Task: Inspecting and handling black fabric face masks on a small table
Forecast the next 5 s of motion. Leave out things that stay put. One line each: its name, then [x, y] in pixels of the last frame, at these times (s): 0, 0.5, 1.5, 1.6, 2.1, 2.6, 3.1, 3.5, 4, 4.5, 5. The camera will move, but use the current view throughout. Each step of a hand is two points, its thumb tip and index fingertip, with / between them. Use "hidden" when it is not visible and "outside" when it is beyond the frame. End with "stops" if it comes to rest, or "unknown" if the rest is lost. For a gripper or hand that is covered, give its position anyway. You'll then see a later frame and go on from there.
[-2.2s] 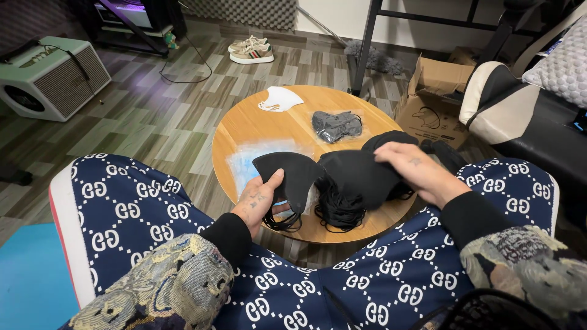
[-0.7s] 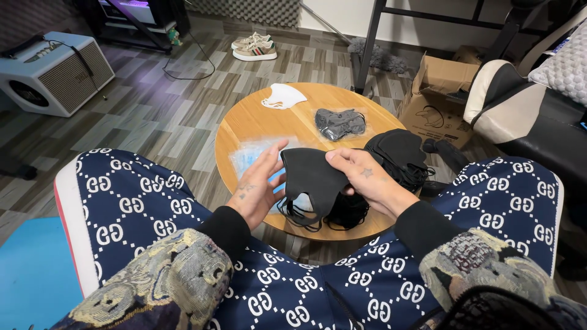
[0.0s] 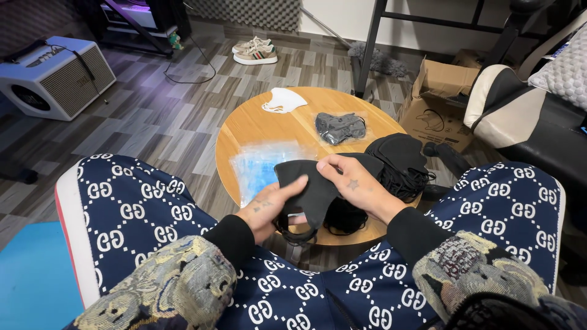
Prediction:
stack of black face masks: [306, 190] [294, 187] [295, 186] [294, 184] [284, 175] [301, 190] [306, 187] [310, 187] [308, 186] [291, 183] [292, 183]
black fabric face mask: hidden [348, 170] [353, 169] [355, 167] [327, 197] [309, 188] hidden hidden hidden hidden hidden
left hand: [310, 172]/[313, 184] [291, 178]/[291, 188] [290, 178]/[293, 185] [293, 175]/[295, 183] [298, 173]/[301, 182] [304, 177]/[308, 188] [299, 161]/[300, 179] [276, 156]/[288, 152] [280, 148]/[291, 156] [288, 173]/[285, 186] [286, 174]/[285, 184]
right hand: [319, 165]/[312, 170] [357, 173]/[360, 155] [375, 150]/[375, 148] [379, 146]/[377, 145] [336, 172]/[327, 175] [322, 173]/[325, 169] [322, 169]/[323, 166] [329, 170]/[319, 176] [323, 168]/[314, 176] [339, 166]/[340, 168] [359, 179]/[366, 155]

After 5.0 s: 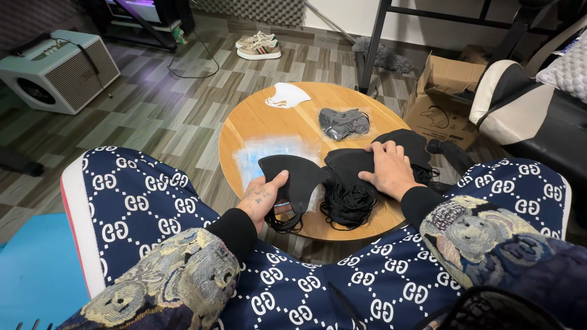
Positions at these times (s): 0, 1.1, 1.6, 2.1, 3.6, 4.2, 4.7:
stack of black face masks: [294, 179] [284, 167] [304, 185] [312, 187] [303, 182] stops
black fabric face mask: [349, 165] [327, 187] [309, 183] hidden hidden hidden hidden
left hand: [289, 169]/[287, 180] [291, 165]/[295, 176] [312, 172]/[312, 183] [309, 171]/[313, 185] [301, 174]/[297, 185] stops
right hand: [362, 175]/[369, 152] [341, 163]/[332, 165] [320, 172]/[325, 165] [323, 172]/[326, 162] [329, 156]/[329, 163] [359, 180]/[366, 154] [362, 177]/[370, 151]

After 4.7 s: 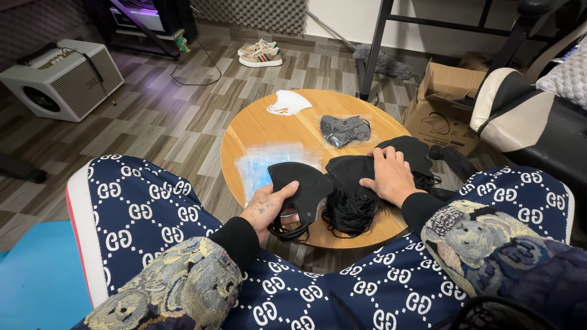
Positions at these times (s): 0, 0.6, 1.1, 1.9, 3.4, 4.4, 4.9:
stack of black face masks: [302, 187] [300, 187] [298, 183] [301, 187] [314, 190] [296, 184] [298, 185]
black fabric face mask: [351, 171] [355, 171] [383, 167] [308, 184] hidden hidden hidden
left hand: [299, 182]/[296, 188] [299, 181]/[296, 188] [295, 175]/[294, 184] [305, 175]/[307, 187] [284, 154]/[297, 156] [295, 180]/[293, 187] [297, 181]/[296, 188]
right hand: [363, 183]/[372, 157] [376, 163]/[378, 157] [395, 151]/[391, 151] [326, 171]/[330, 168] [327, 168]/[320, 179] [359, 181]/[366, 159] [362, 183]/[373, 158]

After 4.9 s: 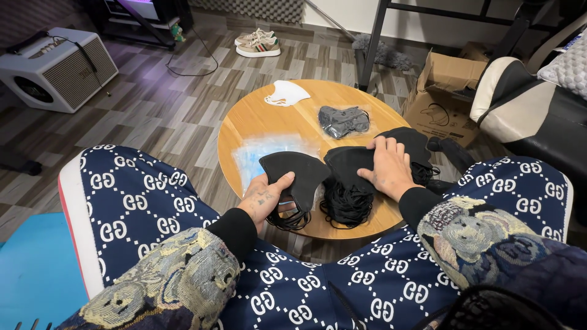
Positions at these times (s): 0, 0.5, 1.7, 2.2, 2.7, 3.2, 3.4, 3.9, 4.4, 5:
stack of black face masks: [296, 176] [294, 173] [309, 185] [311, 180] [308, 182] [307, 182] [296, 176] [298, 179] [299, 180] [293, 171]
black fabric face mask: [349, 163] [379, 161] [312, 183] hidden hidden hidden hidden hidden hidden hidden
black fabric face mask: hidden hidden hidden hidden hidden hidden [344, 162] [344, 162] [351, 158] [376, 159]
left hand: [295, 172]/[294, 179] [293, 170]/[293, 177] [306, 166]/[310, 181] [279, 146]/[289, 143] [276, 145]/[292, 146] [309, 174]/[307, 184] [295, 173]/[291, 182] [297, 173]/[294, 183] [301, 175]/[298, 184] [296, 165]/[295, 178]
right hand: [361, 173]/[372, 148] [390, 142]/[390, 140] [323, 164]/[326, 159] [327, 161]/[321, 169] [320, 162]/[313, 171] [322, 158]/[319, 165] [346, 161]/[346, 155] [362, 173]/[366, 145] [369, 152]/[372, 148] [388, 144]/[386, 142]

